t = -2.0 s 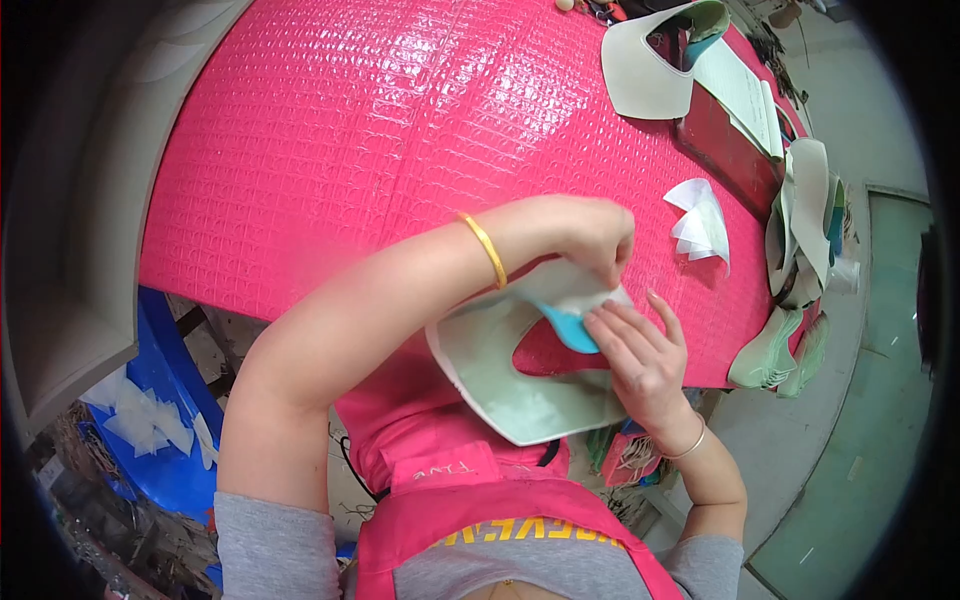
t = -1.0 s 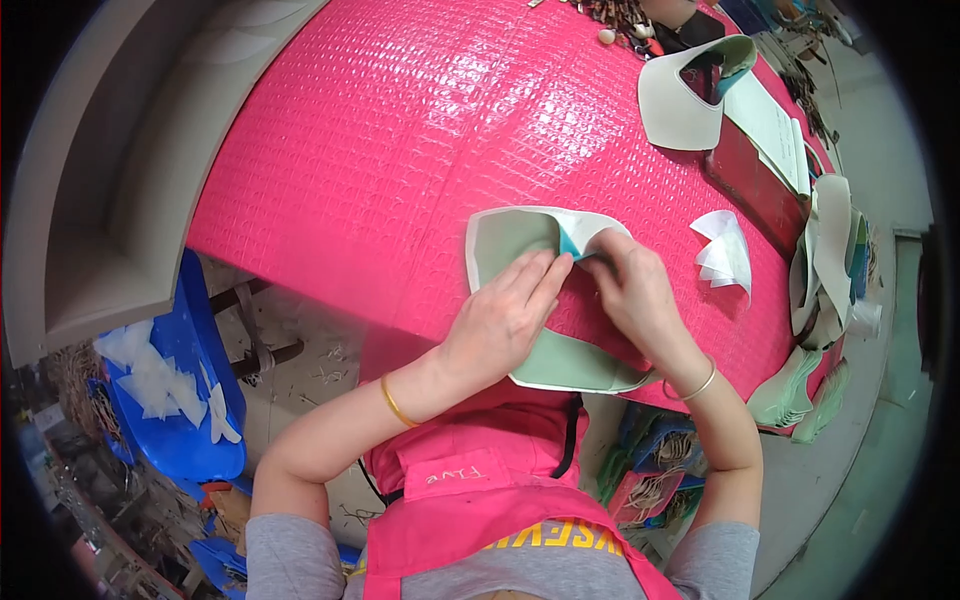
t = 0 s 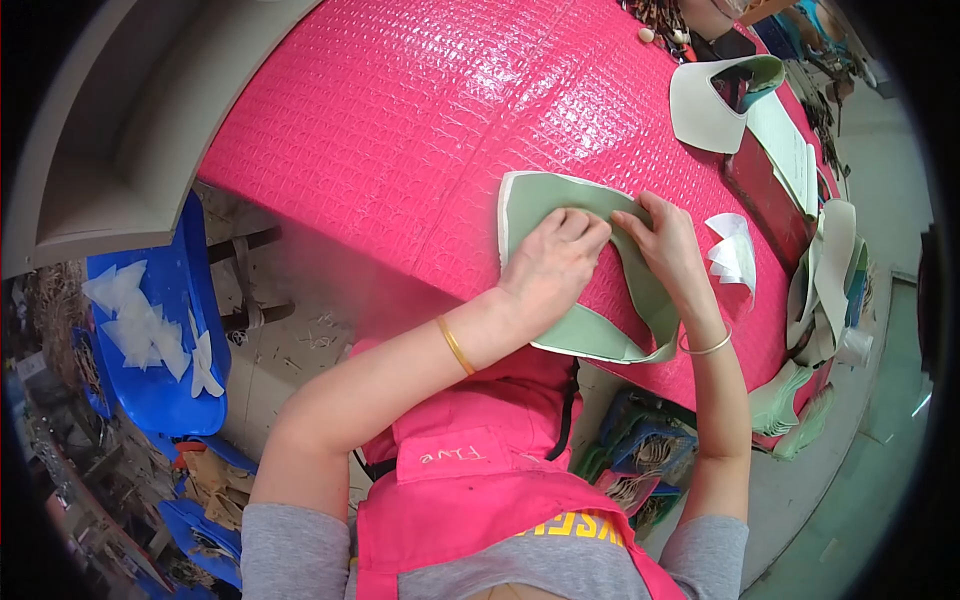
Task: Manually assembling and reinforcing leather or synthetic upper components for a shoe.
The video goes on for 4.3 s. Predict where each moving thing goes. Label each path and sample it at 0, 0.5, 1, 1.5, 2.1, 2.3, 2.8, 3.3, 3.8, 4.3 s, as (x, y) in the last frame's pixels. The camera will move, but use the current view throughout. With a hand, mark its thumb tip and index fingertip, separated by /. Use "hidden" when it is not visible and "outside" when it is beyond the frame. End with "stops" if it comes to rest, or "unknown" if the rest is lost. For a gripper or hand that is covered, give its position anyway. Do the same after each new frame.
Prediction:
mint green shoe upper: (585, 225) (587, 222) (591, 229) (594, 270) (592, 270) (574, 257) (569, 241) (591, 239) (592, 217) (587, 185)
left hand: (580, 263)/(598, 228) (586, 264)/(608, 227) (600, 284)/(625, 249) (593, 278)/(618, 256) (576, 288)/(616, 256) (575, 287)/(606, 251) (541, 276)/(557, 225) (543, 166)/(536, 130) (486, 272)/(496, 247) (540, 253)/(570, 212)
right hand: (620, 218)/(639, 218) (626, 242)/(642, 222) (645, 245)/(658, 214) (636, 331)/(637, 279) (635, 351)/(616, 312) (610, 297)/(603, 247) (609, 264)/(593, 226) (634, 214)/(633, 178) (644, 262)/(642, 222) (625, 262)/(623, 211)

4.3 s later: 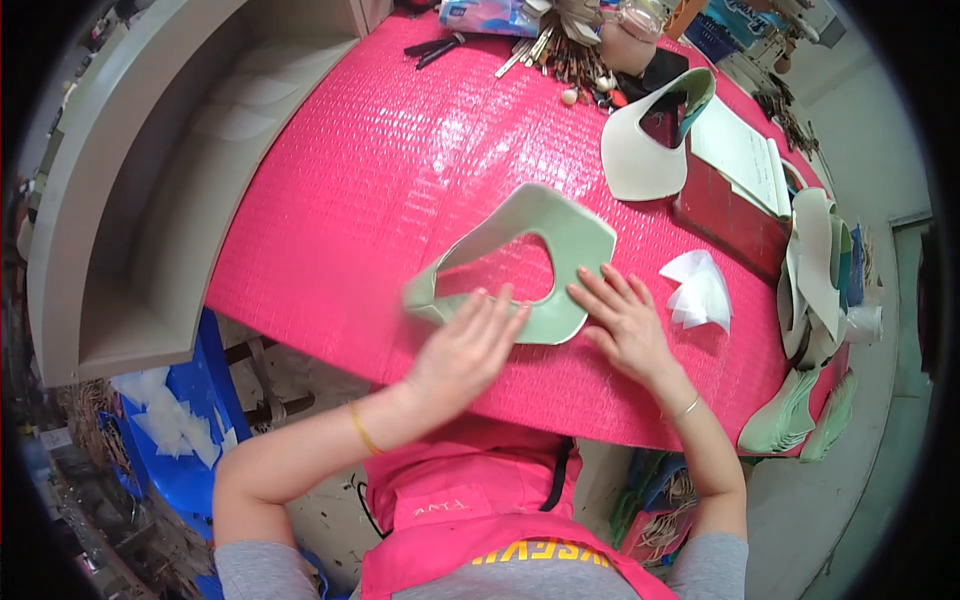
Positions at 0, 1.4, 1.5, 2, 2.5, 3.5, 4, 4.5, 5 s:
mint green shoe upper: (533, 270) (495, 241) (510, 243) (579, 313) (606, 272) (500, 271) (507, 275) (519, 267) (509, 260)
left hand: (493, 346)/(513, 304) (466, 187)/(478, 192) (477, 184)/(490, 190) (533, 266)/(525, 265) (569, 336)/(563, 334) (518, 360)/(534, 321) (474, 330)/(494, 305) (425, 309)/(438, 288) (446, 315)/(457, 297)
right hand: (586, 331)/(574, 285) (488, 367)/(508, 376) (503, 395)/(515, 393) (627, 292)/(609, 273) (640, 239)/(633, 245) (577, 345)/(562, 307) (604, 335)/(600, 298) (589, 376)/(586, 364) (589, 369)/(593, 359)

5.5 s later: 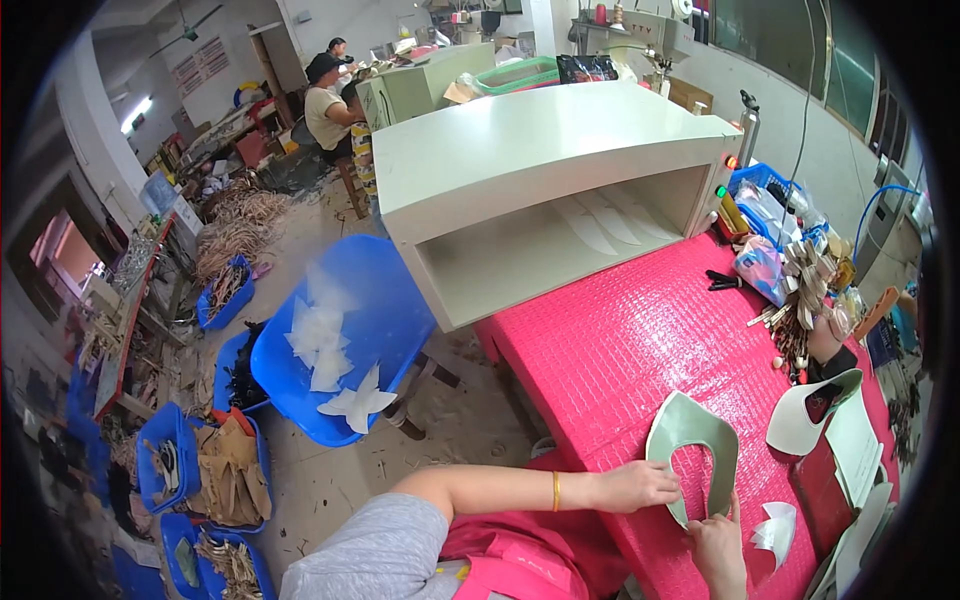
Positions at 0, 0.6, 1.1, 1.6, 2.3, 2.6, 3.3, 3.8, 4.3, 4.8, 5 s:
mint green shoe upper: (693, 442) (679, 442) (680, 443) (680, 441) (678, 445) (687, 463) hidden hidden hidden hidden hidden
cream shoe upper with green lining: (806, 415) (806, 415) (806, 415) (806, 415) (806, 415) (806, 415) (806, 415) (806, 415) (802, 401) (717, 474) (696, 502)
left hand: (655, 503)/(675, 496) (665, 540)/(695, 510) (661, 540)/(685, 515) (660, 534)/(680, 515) (657, 525)/(677, 503) (630, 501)/(653, 489) (575, 457)/(606, 447) (595, 465)/(619, 455) (630, 511)/(657, 487) (715, 474)/(727, 476) (695, 504)/(698, 511)
right hand: (687, 539)/(692, 539) (699, 532)/(709, 511) (702, 527)/(712, 511) (694, 536)/(700, 499) (692, 518)/(696, 485) (705, 545)/(712, 524) unknown

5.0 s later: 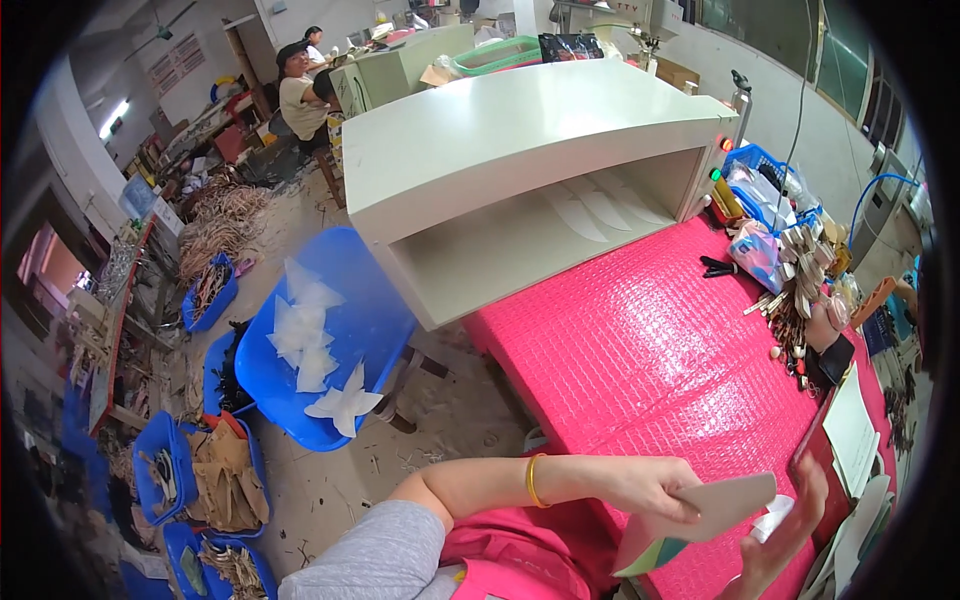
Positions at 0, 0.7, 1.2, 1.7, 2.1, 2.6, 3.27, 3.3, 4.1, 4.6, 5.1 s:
cream shoe upper with green lining: (698, 517) (685, 496) (659, 484) stops
left hand: (696, 523)/(699, 527) (677, 482)/(699, 467) (659, 452)/(668, 438) (656, 453)/(662, 439) stops
right hand: (757, 518)/(802, 486) (736, 488)/(727, 486) (696, 481)/(687, 477) (689, 488)/(685, 483) stops

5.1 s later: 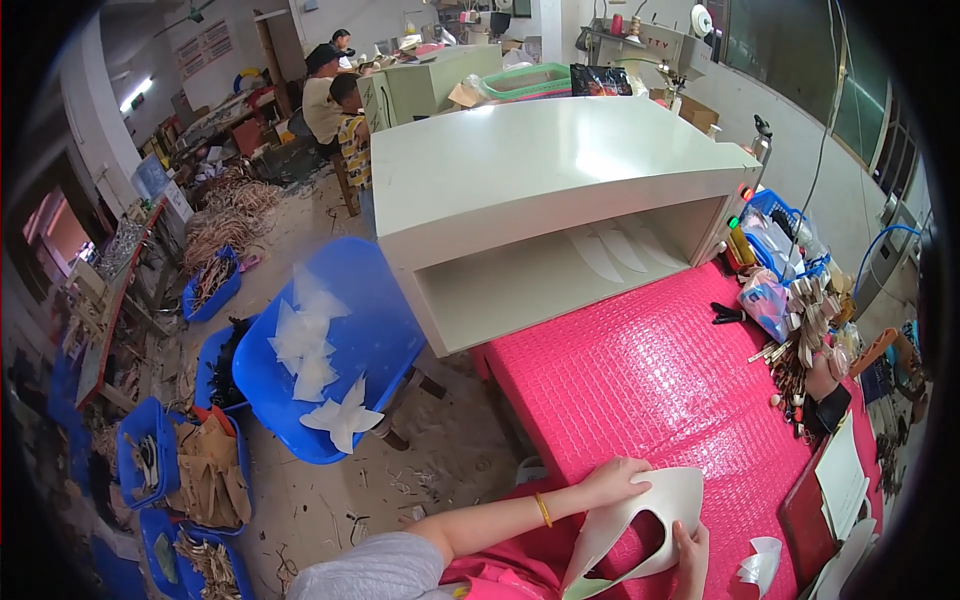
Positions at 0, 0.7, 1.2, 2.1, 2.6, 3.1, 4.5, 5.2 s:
cream shoe upper with green lining: (645, 517) (665, 515) (719, 514) stops
stack of white toe reinforcement pieces: (761, 562) (761, 562) (756, 562) (751, 561) (741, 540) (755, 532) (795, 504) (795, 504)
translucent white toe reinforcement piece: hidden hidden hidden hidden hidden (782, 545) (749, 599) hidden
left hand: (648, 484)/(649, 470) (643, 478)/(640, 469) (690, 459)/(701, 448) (761, 585)/(764, 580) (759, 572)/(762, 563) (774, 541)/(766, 545) (774, 575)/(786, 566) (774, 538)/(771, 524)
right hand: (677, 524)/(675, 516) (682, 516)/(681, 503) (745, 578)/(763, 556) (765, 577)/(784, 564) (770, 562)/(777, 552) (789, 555)/(788, 546) (786, 583)/(786, 584) unknown

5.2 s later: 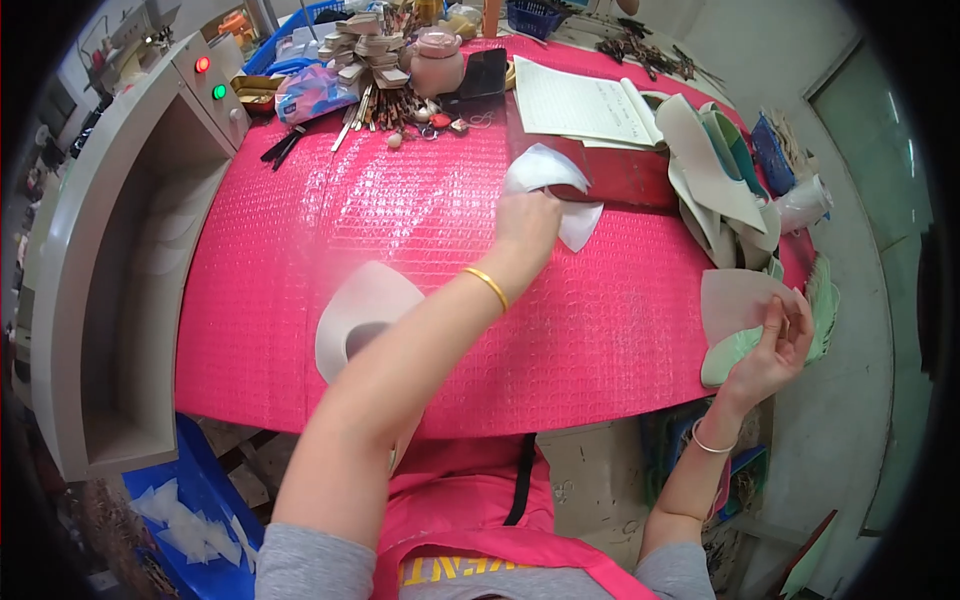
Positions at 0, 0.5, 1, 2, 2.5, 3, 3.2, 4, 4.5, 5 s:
cream shoe upper with green lining: (365, 318) (365, 318) (371, 410) (373, 409) (376, 407) (375, 421) (373, 415) (387, 326) (389, 318) (389, 318)
translucent white toe reinforcement piece: (741, 304) (447, 351) (396, 361) (372, 361) (383, 354) (362, 354) (356, 366) (374, 254) (386, 270) (386, 270)
bunch of translucent pointed pieces: (243, 542) (243, 542) (243, 542) (243, 542) (243, 542) (243, 542) (243, 542) (243, 542) (259, 533) (183, 552)
left hand: (558, 222)/(535, 218) (440, 287)/(455, 287) (350, 392)/(325, 358) (339, 371)/(340, 387) (364, 380)/(366, 340) (345, 426)/(345, 393) (338, 457)/(334, 428) (253, 518)/(227, 503) (257, 539)/(275, 544) (255, 597)/(229, 579)
right hand: (776, 303)/(795, 292) (515, 315)/(513, 299) (439, 342)/(417, 351) (390, 339)/(402, 355) (445, 356)/(467, 343) (368, 400)/(345, 361) (406, 352)/(382, 322) (479, 181)/(473, 171) (542, 175)/(540, 167) (319, 462)/(274, 408)

